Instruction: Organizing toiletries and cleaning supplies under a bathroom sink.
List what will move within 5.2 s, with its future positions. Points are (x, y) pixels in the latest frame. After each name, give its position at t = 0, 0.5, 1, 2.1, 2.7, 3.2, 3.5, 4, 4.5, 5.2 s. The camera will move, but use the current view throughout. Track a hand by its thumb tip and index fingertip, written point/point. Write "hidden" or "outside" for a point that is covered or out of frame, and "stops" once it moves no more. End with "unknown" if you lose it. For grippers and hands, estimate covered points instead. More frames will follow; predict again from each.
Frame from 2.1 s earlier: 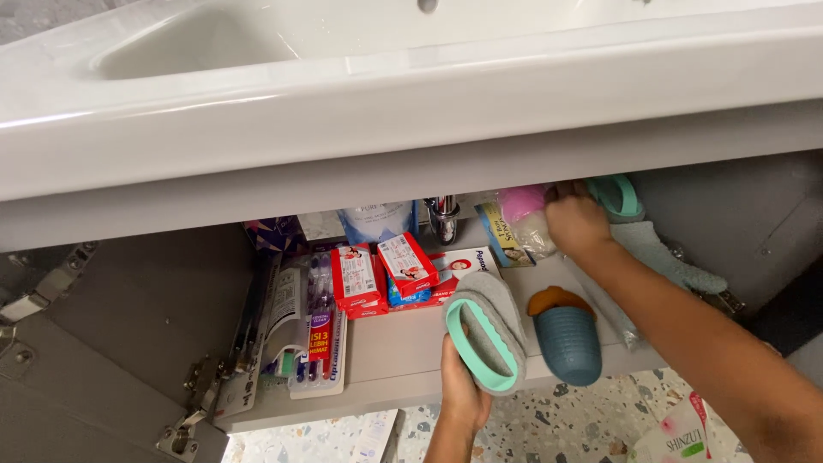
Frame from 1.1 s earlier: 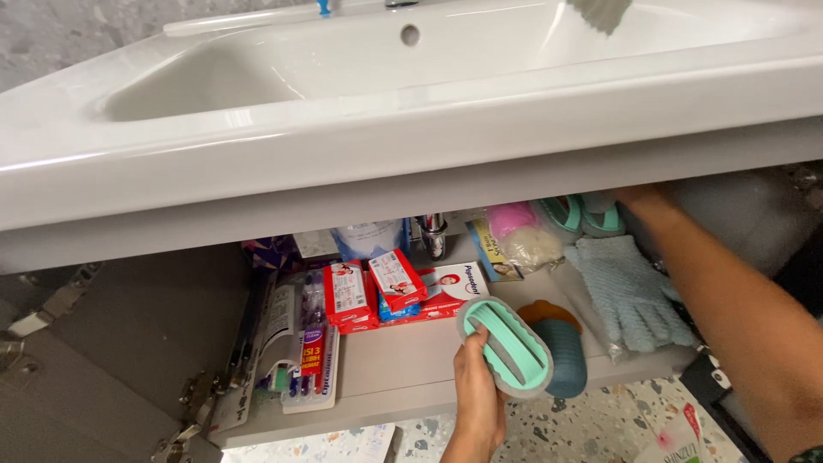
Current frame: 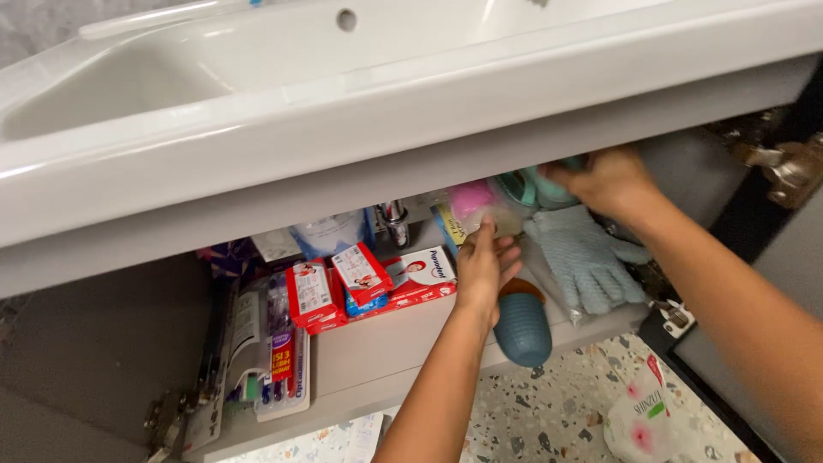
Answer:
teal-handled grey scrubber: (556, 184) hidden hidden hidden hidden (582, 158) stops
white Shinzui refill pouch: (646, 415) (646, 415) (646, 415) (612, 426) (600, 432) (479, 326) (437, 283) (399, 295) (401, 299) (491, 244)
blue container with orange top: (522, 324) (522, 324) (522, 324) (522, 324) (522, 324) (522, 324) (522, 324) (522, 324) (505, 314) (598, 284)
left hand: (484, 222)/(497, 230) (493, 278)/(486, 270) (480, 290)/(479, 279) (585, 449)/(574, 426) (562, 425)/(562, 410) (430, 291)/(416, 255) (387, 271)/(317, 248) (376, 286)/(376, 275) (383, 299)/(380, 291) (493, 231)/(489, 234)
right hand: (542, 173)/(549, 146) (572, 105)/(580, 83) unknown

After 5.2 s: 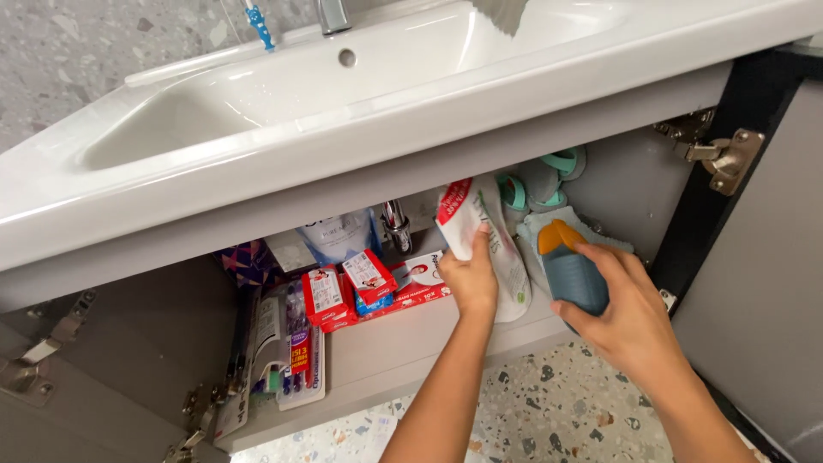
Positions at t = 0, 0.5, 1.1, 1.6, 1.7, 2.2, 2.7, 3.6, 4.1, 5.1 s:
white Shinzui refill pouch: (486, 242) (503, 243) stops
blue container with orange top: (572, 270) (440, 323) (420, 211) (418, 218) (423, 217) (415, 231) (427, 236) stops
glass perfume bottle with gold cap: outside outside outside outside outside outside outside outside outside (426, 296)
left hand: (483, 228)/(482, 232) (361, 252)/(400, 233) (343, 280)/(358, 265) (360, 319)/(351, 292) (361, 321)/(351, 293) (361, 323)/(348, 294) (334, 359)/(332, 341) outside outside (415, 328)/(407, 308)
right hand: (554, 303)/(580, 244) (432, 347)/(441, 286) (411, 222)/(432, 197) (417, 236)/(425, 198) (418, 234)/(428, 198) (414, 248)/(421, 223) (432, 298)/(430, 281) outside outside (417, 315)/(439, 280)

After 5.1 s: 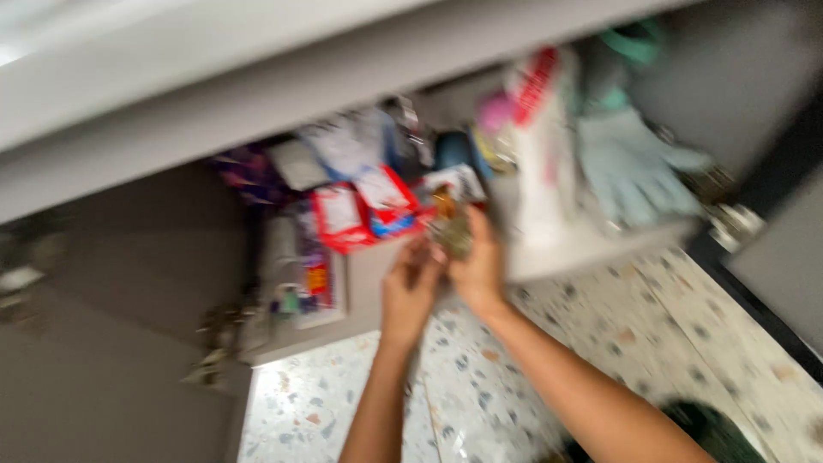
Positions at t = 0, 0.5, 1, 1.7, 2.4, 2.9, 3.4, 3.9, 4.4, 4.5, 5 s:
glass perfume bottle with gold cap: (449, 225) (494, 231) (471, 227) stops
small white plastic wrapper: (751, 453) (751, 453) (751, 453) (632, 401) (654, 366) (676, 264) (669, 114) (690, 89) hidden hidden hidden
left hand: (436, 259)/(427, 238) (416, 265)/(406, 250) unknown
right hand: (438, 245)/(464, 206) (508, 299)/(522, 266) (626, 378)/(630, 373) (645, 414)/(645, 406) (653, 370)/(663, 309) (715, 251)/(723, 229) (714, 92)/(738, 68) (709, 105)/(714, 87) (695, 305)/(679, 299) (643, 333)/(634, 330) outside/(465, 422)

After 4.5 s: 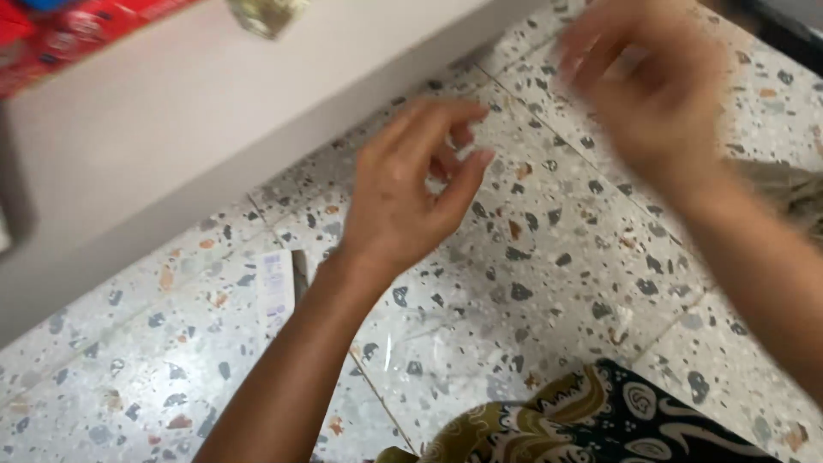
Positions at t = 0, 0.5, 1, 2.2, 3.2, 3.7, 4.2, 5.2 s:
empty toothbrush package: (276, 291) (276, 291) (308, 299) (472, 244) (434, 259) (431, 258) (467, 266) (456, 283)
clear plastic wrapper: (411, 358) (411, 358) (459, 310) (457, 203) (453, 222) (447, 248) (475, 252) hidden
small grey-green cleaning cloth: hidden outside hidden hidden outside (201, 159) outside outside
left hand: (485, 145)/(482, 111) (361, 315)/(357, 294) (340, 326)/(294, 313) (393, 215)/(464, 205) outside (292, 245)/(252, 214) (412, 4)/outside outside
right hand: (589, 70)/(577, 71) (438, 366)/(394, 320) (478, 312)/(464, 289) (463, 278)/(461, 222) (462, 269)/(458, 250) (479, 284)/(472, 263) (509, 281)/(496, 251) outside

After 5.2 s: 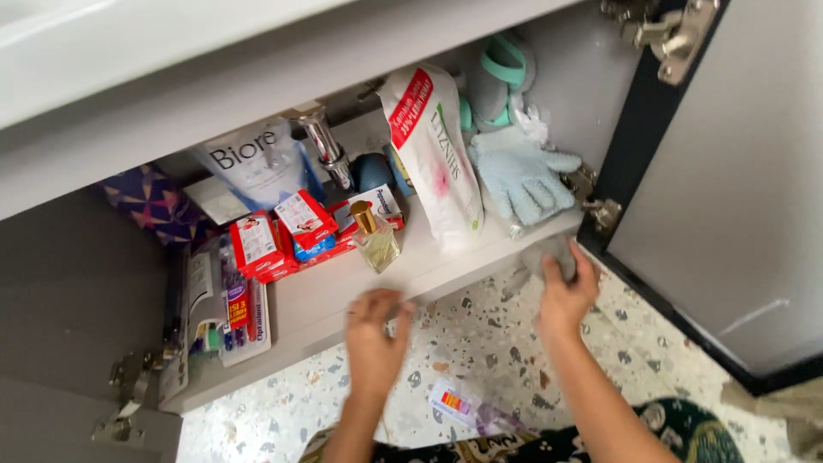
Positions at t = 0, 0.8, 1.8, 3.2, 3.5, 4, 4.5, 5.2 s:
small grey-green cleaning cloth: (547, 261) (439, 321) (659, 287) (665, 299) (668, 309) (671, 300) (684, 315) (788, 331)
grey cabinet door with black frame: (733, 193) (733, 193) outside outside outside outside outside outside
left hand: (413, 309)/(405, 302) (381, 311)/(381, 303) (669, 291)/(657, 278) (696, 312)/(651, 290) (701, 314)/(646, 290) (698, 307)/(643, 286) (709, 323)/(653, 294) (772, 331)/(780, 310)
right hand: (541, 264)/(555, 251) (453, 314)/(462, 297) outside outside outside outside outside outside

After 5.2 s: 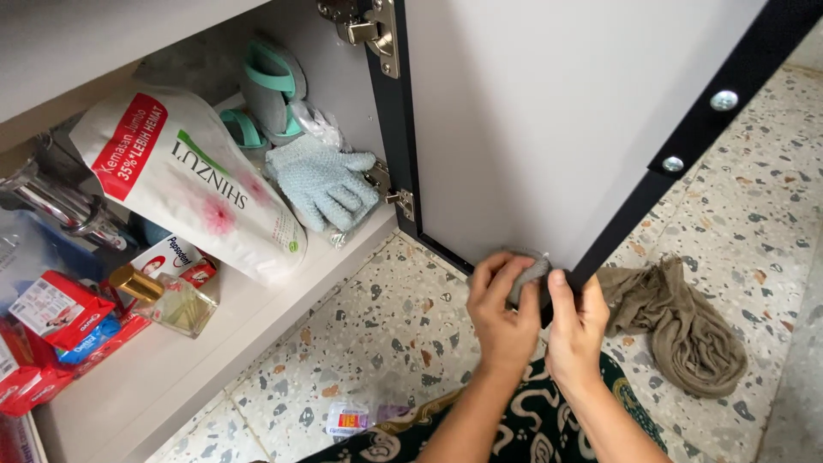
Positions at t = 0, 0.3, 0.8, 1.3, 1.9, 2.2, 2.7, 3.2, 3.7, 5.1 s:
small grey-green cleaning cloth: (527, 273) (496, 260) (481, 202) (478, 265) (440, 258) (435, 254) (505, 308) (417, 235) (450, 247) (457, 240)
grey cabinet door with black frame: (534, 126) (534, 123) (544, 113) (549, 117) (542, 117) (539, 122) (536, 116) stops
left hand: (519, 276)/(517, 258) (506, 268)/(510, 251) (478, 196)/(470, 178) (504, 287)/(528, 274) (436, 265)/(430, 243) (443, 265)/(425, 240) (498, 311)/(494, 294) (416, 239)/(406, 229) (452, 268)/(442, 235) (457, 259)/(450, 228)

